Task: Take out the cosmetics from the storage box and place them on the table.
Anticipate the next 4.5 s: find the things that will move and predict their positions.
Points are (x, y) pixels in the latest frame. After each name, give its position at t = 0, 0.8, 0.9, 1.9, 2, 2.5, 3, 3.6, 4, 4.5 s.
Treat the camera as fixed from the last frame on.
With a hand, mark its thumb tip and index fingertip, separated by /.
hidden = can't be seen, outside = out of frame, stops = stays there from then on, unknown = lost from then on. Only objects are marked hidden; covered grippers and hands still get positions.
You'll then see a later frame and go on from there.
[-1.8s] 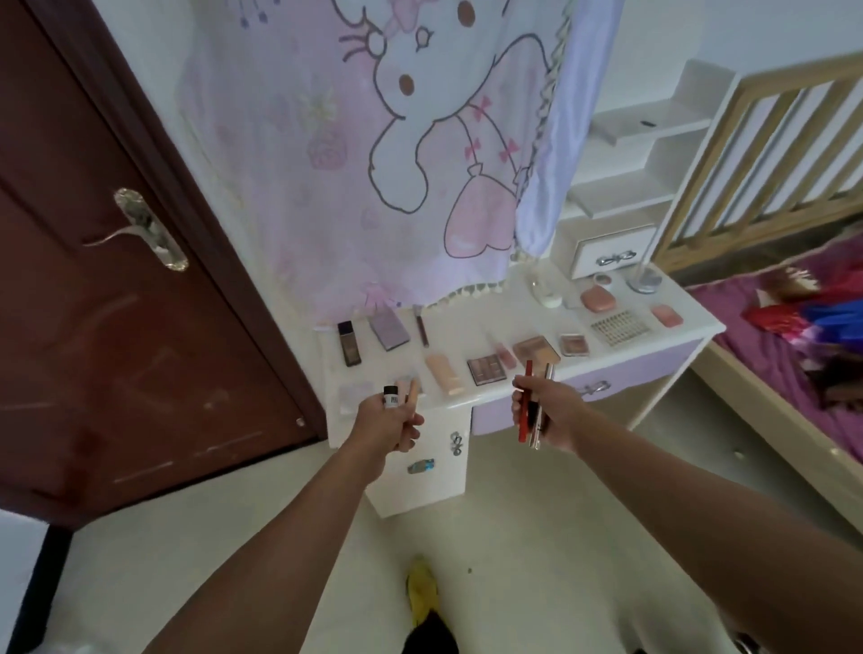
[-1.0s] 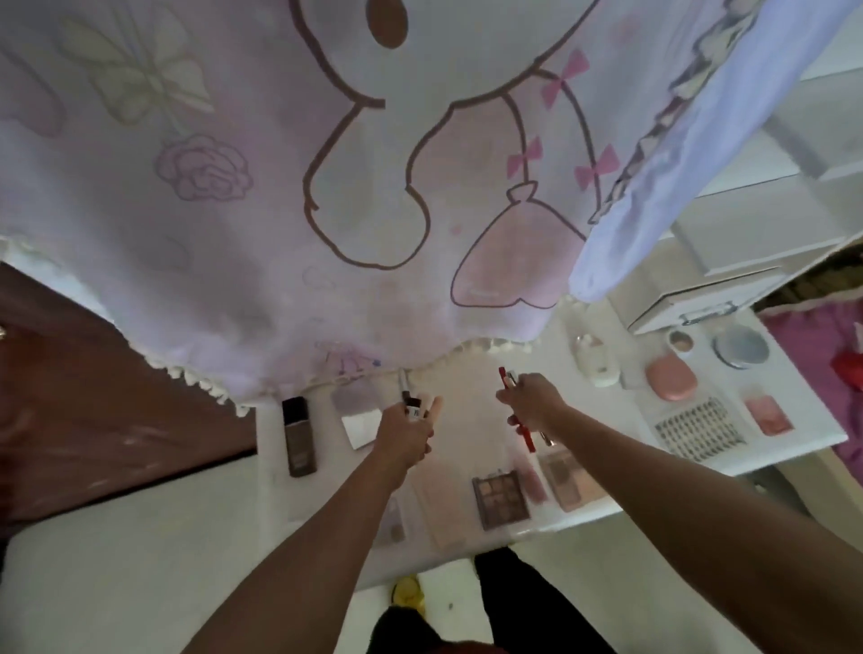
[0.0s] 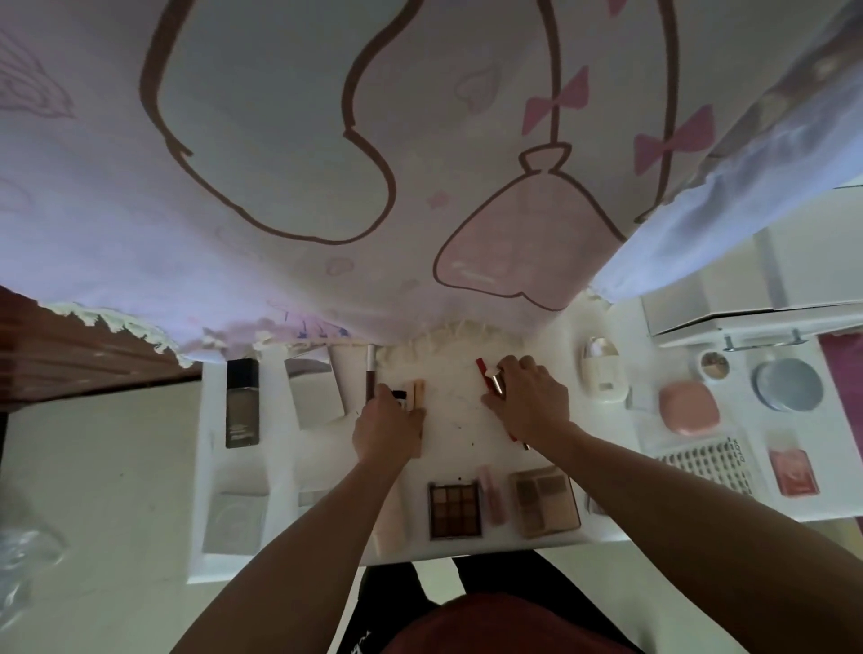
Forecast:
small white bottle and peach tubes bunch: (410, 396) (412, 418) (412, 418) hidden hidden hidden hidden hidden hidden hidden
left hand: (416, 406)/(394, 405) (386, 409)/(362, 405) (345, 423)/(324, 414) outside outside unknown
right hand: (484, 391)/(503, 367) (470, 370)/(480, 345) (434, 374)/(437, 348) outside outside unknown

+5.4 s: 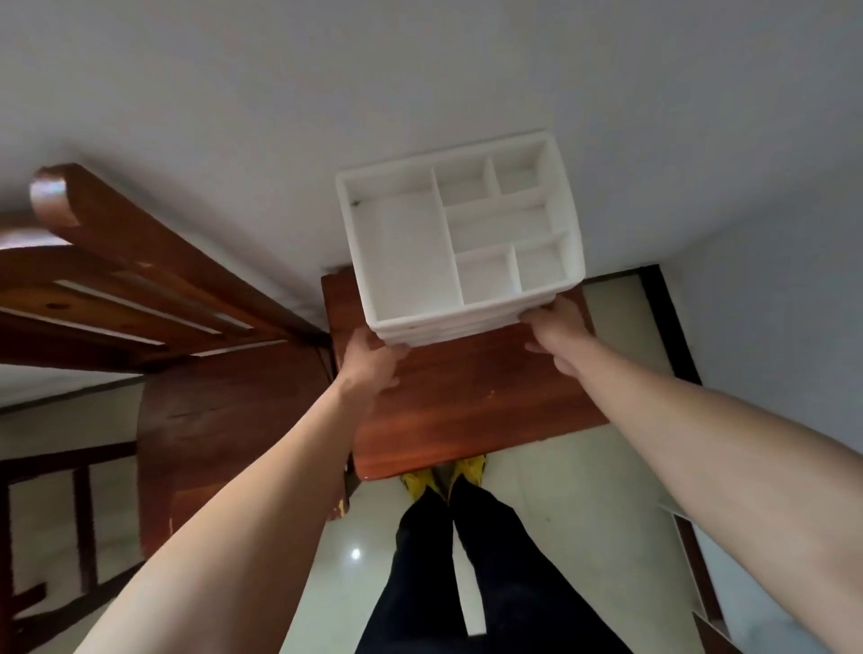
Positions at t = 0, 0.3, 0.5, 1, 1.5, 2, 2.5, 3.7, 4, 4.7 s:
clear plastic drawer: (465, 332) (466, 338) (463, 344) (467, 372) (467, 374) (467, 374) (467, 374) (467, 374) (467, 374) (478, 358)
bunch of black makeup pencils: hidden hidden hidden (449, 395) (449, 395) (449, 395) (449, 395) (476, 392) (478, 394) (425, 366)
gold tube, black pen and small bottle bunch: hidden hidden hidden (484, 358) (484, 358) (453, 364) (414, 384) (589, 420) (583, 410) (545, 384)
left hand: (408, 345)/(383, 327) (411, 357)/(396, 333) (416, 373)/(396, 350) (424, 437)/(409, 411) (419, 438)/(401, 413) (406, 439)/(397, 420) (375, 457)/(365, 444) (471, 400)/(464, 397) (470, 403)/(462, 398) (409, 389)/(413, 364)
right hand: (523, 314)/(528, 298) (519, 322)/(523, 307) (527, 328)/(532, 315) (543, 399)/(546, 390) (497, 361)/(498, 330) (493, 363)/(481, 347) (454, 384)/(445, 369) (548, 420)/(545, 420) (537, 409)/(537, 406) (514, 379)/(505, 373)

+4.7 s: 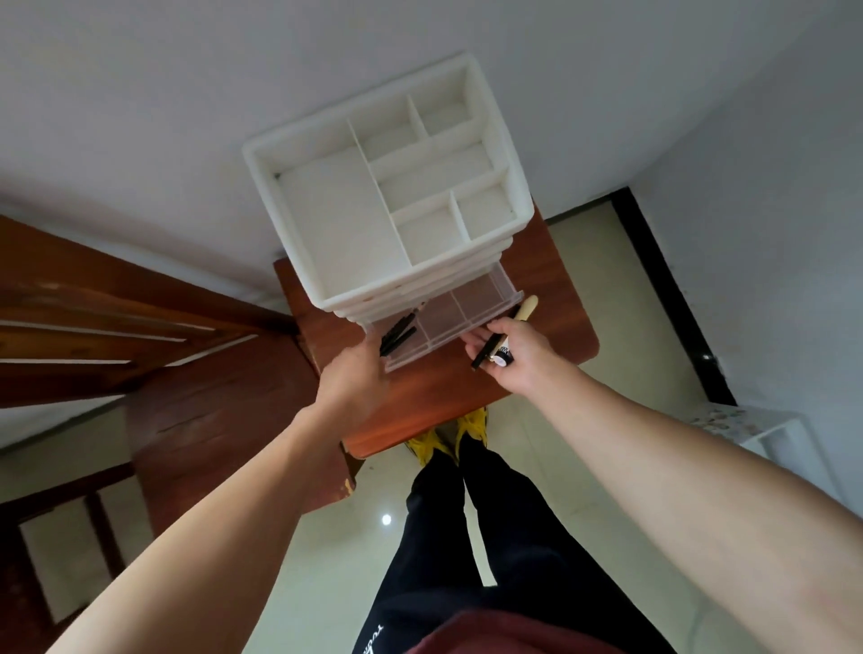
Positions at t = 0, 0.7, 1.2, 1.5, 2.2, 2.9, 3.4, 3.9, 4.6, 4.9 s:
clear plastic drawer: (445, 317) (415, 306) (437, 333) hidden hidden hidden hidden hidden hidden hidden
bunch of black makeup pencils: (396, 334) (325, 383) (222, 449) (140, 638) outside outside outside outside outside outside
gold tube, black pen and small bottle bunch: (503, 334) (429, 332) (339, 490) outside outside hidden hidden hidden hidden hidden
left hand: (378, 362)/(379, 336) (316, 425)/(326, 416) (211, 502)/(209, 495) outside outside outside outside unknown
right hand: (485, 331)/(476, 327) (438, 311)/(430, 309) (370, 386)/(365, 391) (237, 483)/(229, 498) outside outside outside unknown

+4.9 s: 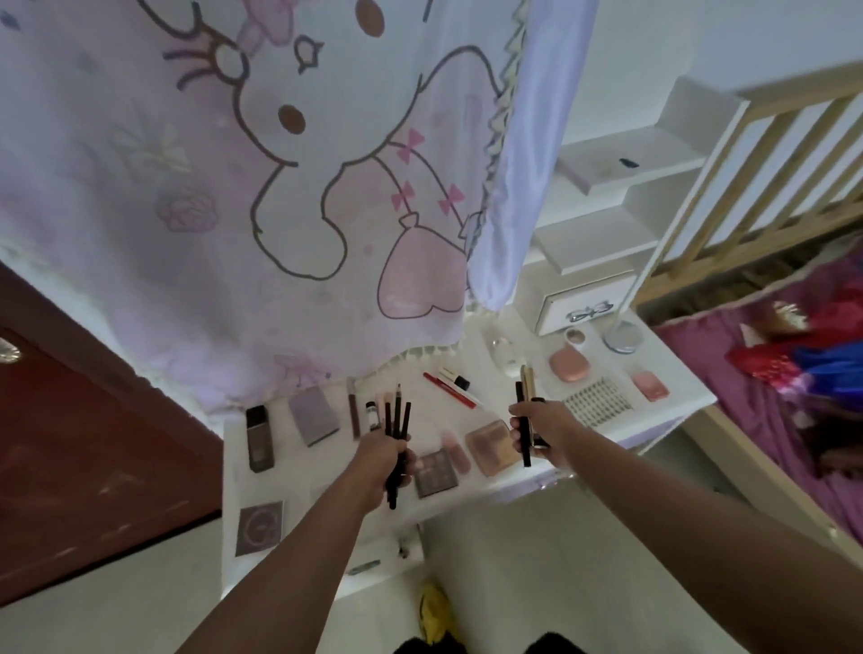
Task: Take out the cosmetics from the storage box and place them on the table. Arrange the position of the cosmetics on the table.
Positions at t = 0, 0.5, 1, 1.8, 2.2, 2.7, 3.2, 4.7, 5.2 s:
bunch of black makeup pencils: (396, 445) (404, 409) (414, 399) (420, 395) (419, 394) (423, 393) (424, 394) (403, 375) (403, 375)
gold tube, black pen and small bottle bunch: (527, 413) (487, 364) (463, 370) (466, 370) (480, 370) (481, 371) (482, 364) (465, 367) (465, 367)
left hand: (398, 449)/(408, 444) (405, 414)/(410, 412) (417, 402)/(417, 408) (424, 402)/(411, 401) (426, 410)/(418, 412) (432, 406)/(424, 405) (431, 414)/(426, 413) (158, 515)/(151, 514) (162, 494)/(159, 494)
right hand: (512, 416)/(513, 416) (487, 374)/(493, 381) (462, 365)/(472, 368) (464, 363)/(486, 369) (488, 363)/(493, 365) (481, 377)/(499, 377) (481, 371)/(489, 373) (251, 430)/(264, 411) (243, 423)/(260, 405)

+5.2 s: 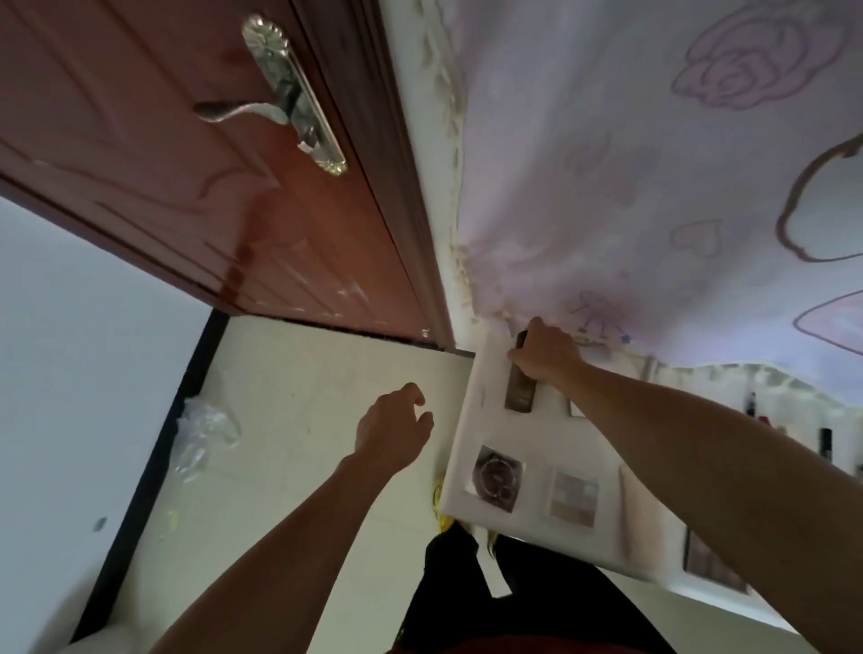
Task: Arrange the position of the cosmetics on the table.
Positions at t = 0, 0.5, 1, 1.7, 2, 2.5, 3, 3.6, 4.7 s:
brown foundation bottle: (520, 384) (544, 325) (605, 304) (562, 272) (580, 268) (586, 290) (537, 281) (543, 336) (535, 328)
black foundation cap: (523, 340) (600, 325) (656, 335) (625, 301) (646, 299) (651, 323) (701, 365) (624, 393) (567, 333)
left hand: (428, 407)/(421, 397) (526, 295)/(526, 304) (593, 248)/(565, 293) (554, 201)/(535, 264) (561, 195)/(549, 260) (569, 215)/(552, 281) (520, 226)/(518, 277) (520, 332)/(539, 347) (521, 361)/(516, 342)
right hand: (511, 351)/(532, 335) (579, 312)/(586, 318) (652, 291)/(628, 327) (578, 305)/(582, 309) (599, 299)/(599, 306) (602, 321)/(603, 326) (651, 354)/(647, 368) (598, 384)/(592, 400) (566, 355)/(559, 336)

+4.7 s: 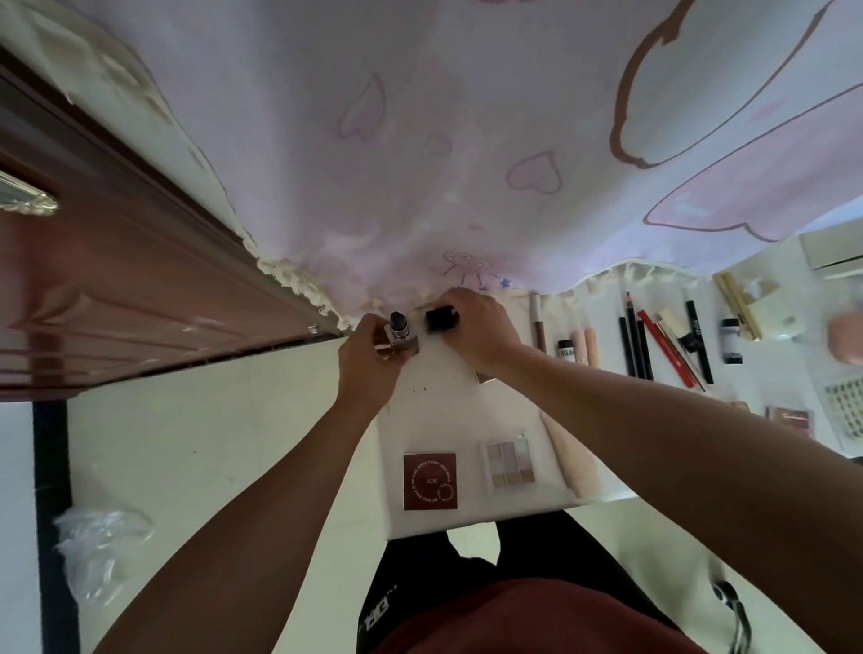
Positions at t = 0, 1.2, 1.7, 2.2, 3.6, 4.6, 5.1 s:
silver rectangular powder compact: (485, 373) (497, 356) (507, 466) (479, 523) (540, 561) (576, 642) (523, 517)
left hand: (409, 355)/(395, 338) (399, 401)/(390, 383) (440, 400)/(433, 371) (441, 388)/(445, 351) (476, 388)/(472, 369) (475, 406)/(485, 371) (451, 439)/(464, 393)
right hand: (451, 330)/(437, 310) (482, 381)/(526, 349) (516, 447)/(521, 443) (517, 455)/(491, 398) (526, 415)/(551, 443) (524, 429)/(494, 421) (527, 422)/(512, 415)

